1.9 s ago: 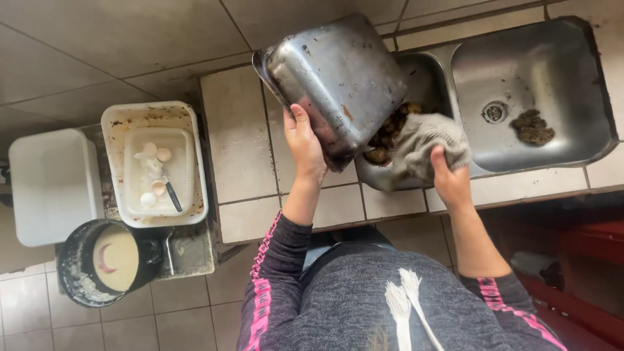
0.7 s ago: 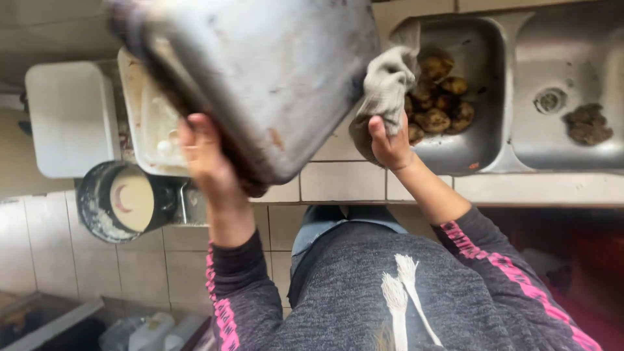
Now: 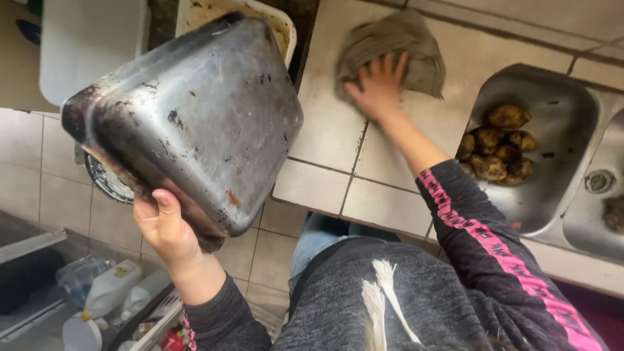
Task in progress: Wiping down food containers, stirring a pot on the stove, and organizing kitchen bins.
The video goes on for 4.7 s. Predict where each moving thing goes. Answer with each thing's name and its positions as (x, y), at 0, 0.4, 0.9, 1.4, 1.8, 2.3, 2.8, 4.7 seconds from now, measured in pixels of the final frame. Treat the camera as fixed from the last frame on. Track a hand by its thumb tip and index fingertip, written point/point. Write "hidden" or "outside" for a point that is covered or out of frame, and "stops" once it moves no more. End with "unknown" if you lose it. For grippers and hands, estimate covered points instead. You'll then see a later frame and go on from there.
stainless steel baking pan: (190, 127) (176, 116) (180, 138) (269, 68) (305, 71) (379, 50) (382, 47) hidden
gray cleaning cloth: (392, 57) (346, 132) (452, 68) (382, 124) (462, 75) (380, 173) (439, 208) (214, 112)
left hand: (160, 198)/(161, 165) (150, 195)/(156, 165) (152, 233)/(149, 203) (274, 152)/(244, 98) (318, 140)/(297, 112) (425, 107)/(421, 86) (460, 75)/(456, 47) (121, 256)/(123, 253)
right hand: (345, 86)/(362, 66) (310, 181)/(312, 168) (412, 65)/(425, 63) (363, 134)/(374, 130) (447, 56)/(470, 54) (336, 196)/(341, 178) (422, 227)/(422, 217) (211, 81)/(234, 68)

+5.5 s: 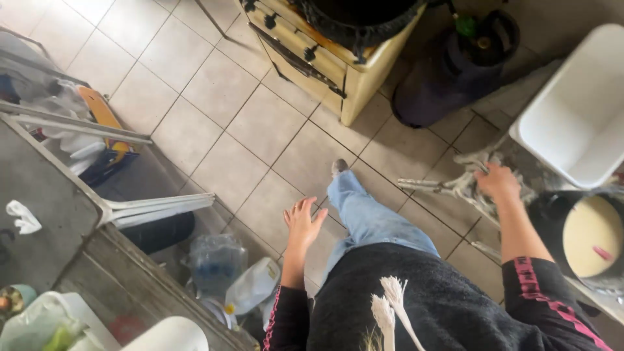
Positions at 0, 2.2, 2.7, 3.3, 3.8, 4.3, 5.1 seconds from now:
gray cleaning cloth: (487, 178) (430, 22) stops
left hand: (327, 212)/(315, 198) (276, 39)/(283, 51) (274, 35)/(282, 48) outside outside outside outside

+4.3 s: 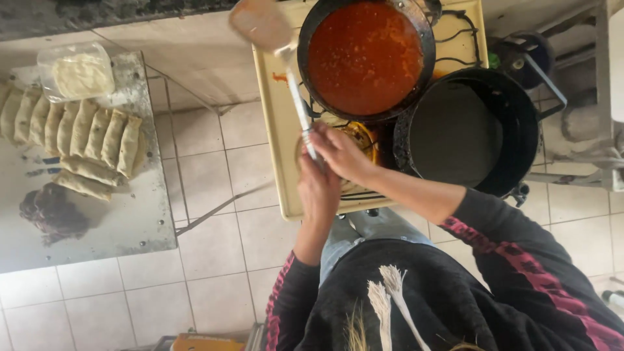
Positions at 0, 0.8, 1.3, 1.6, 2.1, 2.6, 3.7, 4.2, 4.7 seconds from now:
metal spatula: (291, 83) (436, 50) (398, 59) (397, 7) (448, 36) (413, 103) (414, 59) (352, 29) (433, 26)
left hand: (328, 161)/(308, 150) (332, 133)/(305, 116) (332, 149)/(309, 130) (332, 146)/(310, 127) (319, 133)/(301, 110) stops
right hand: (309, 139)/(304, 143) (463, 52)/(475, 54) (436, 66)/(440, 64) (440, 24)/(442, 9) (484, 50)/(499, 35) (440, 98)/(441, 103) (472, 70)/(448, 57) (402, 26)/(378, 14) (479, 12)/(484, 9)

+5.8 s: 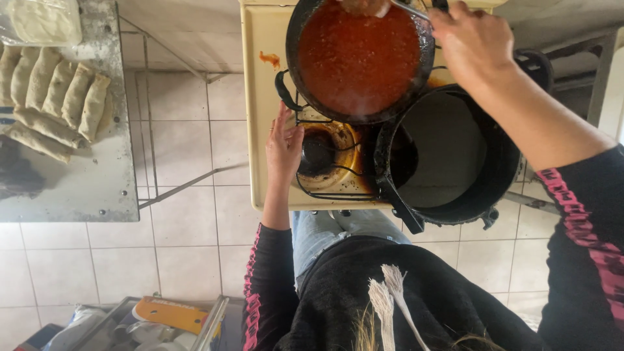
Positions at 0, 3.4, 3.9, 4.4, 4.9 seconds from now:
metal spatula: (400, 6) (369, 61) outside (416, 32) (392, 42)
left hand: (300, 127)/(278, 100) outside (458, 347)/(496, 346) (409, 324)/(434, 320) (332, 236)/(343, 225)
right hand: (436, 35)/(436, 14) (388, 64)/(385, 60) (451, 20)/outside (437, 51)/(439, 45) (426, 71)/(422, 60)

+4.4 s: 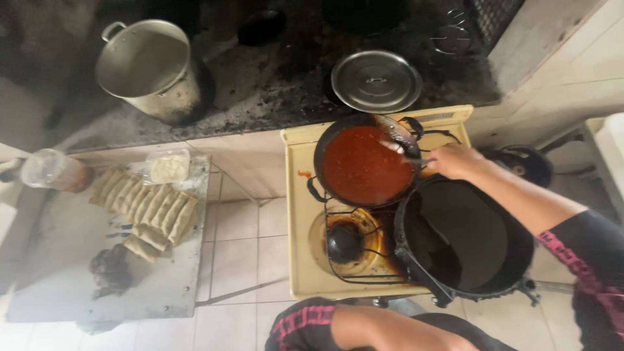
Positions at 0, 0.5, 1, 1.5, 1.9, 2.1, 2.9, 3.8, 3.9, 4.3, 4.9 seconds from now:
round metal pot lid: (376, 82) (376, 82) (376, 82) (376, 82) (376, 82) (376, 82) (385, 75) (337, 95) (337, 131) (375, 169) (379, 156)
metal spatula: (409, 158) (390, 166) (400, 135) (387, 180) (406, 147) (423, 144) (459, 131) (456, 141) (459, 148) (467, 151) (385, 172)
left hand: outside (360, 303)/(369, 295) (323, 228)/(312, 212) (321, 205)/(313, 193) (367, 119)/(362, 109) (389, 96)/(388, 73) (384, 79)/(386, 71) (339, 104)/(337, 94) (337, 133)/(337, 125) (373, 171)/(373, 163) (377, 231)/(373, 223)
right hand: (428, 168)/(430, 163) (421, 181)/(418, 174) (435, 156)/(428, 142) (421, 191)/(417, 186) (446, 180)/(438, 165) (475, 184)/(455, 162) (509, 188)/(490, 161) (492, 191)/(479, 168) (490, 192)/(481, 171) (488, 186)/(486, 178) (401, 203)/(401, 194)

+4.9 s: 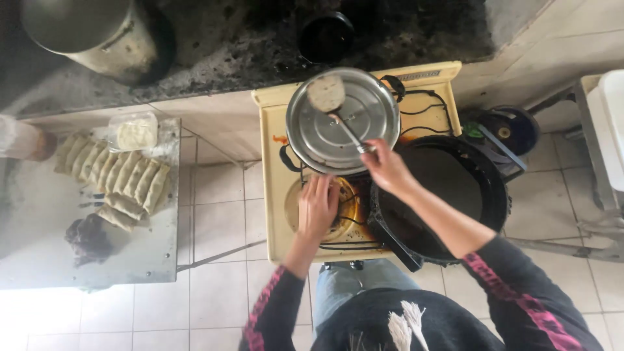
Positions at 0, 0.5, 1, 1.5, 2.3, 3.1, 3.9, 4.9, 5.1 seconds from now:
metal spatula: (344, 125) (317, 136) (317, 136) hidden hidden hidden hidden hidden hidden
left hand: (335, 185)/(331, 177) (311, 239)/(305, 233) (454, 288)/(460, 275) outside outside outside outside outside outside
right hand: (364, 157)/(365, 147) (320, 175)/(334, 151) (532, 309)/(536, 293) outside outside outside outside outside outside

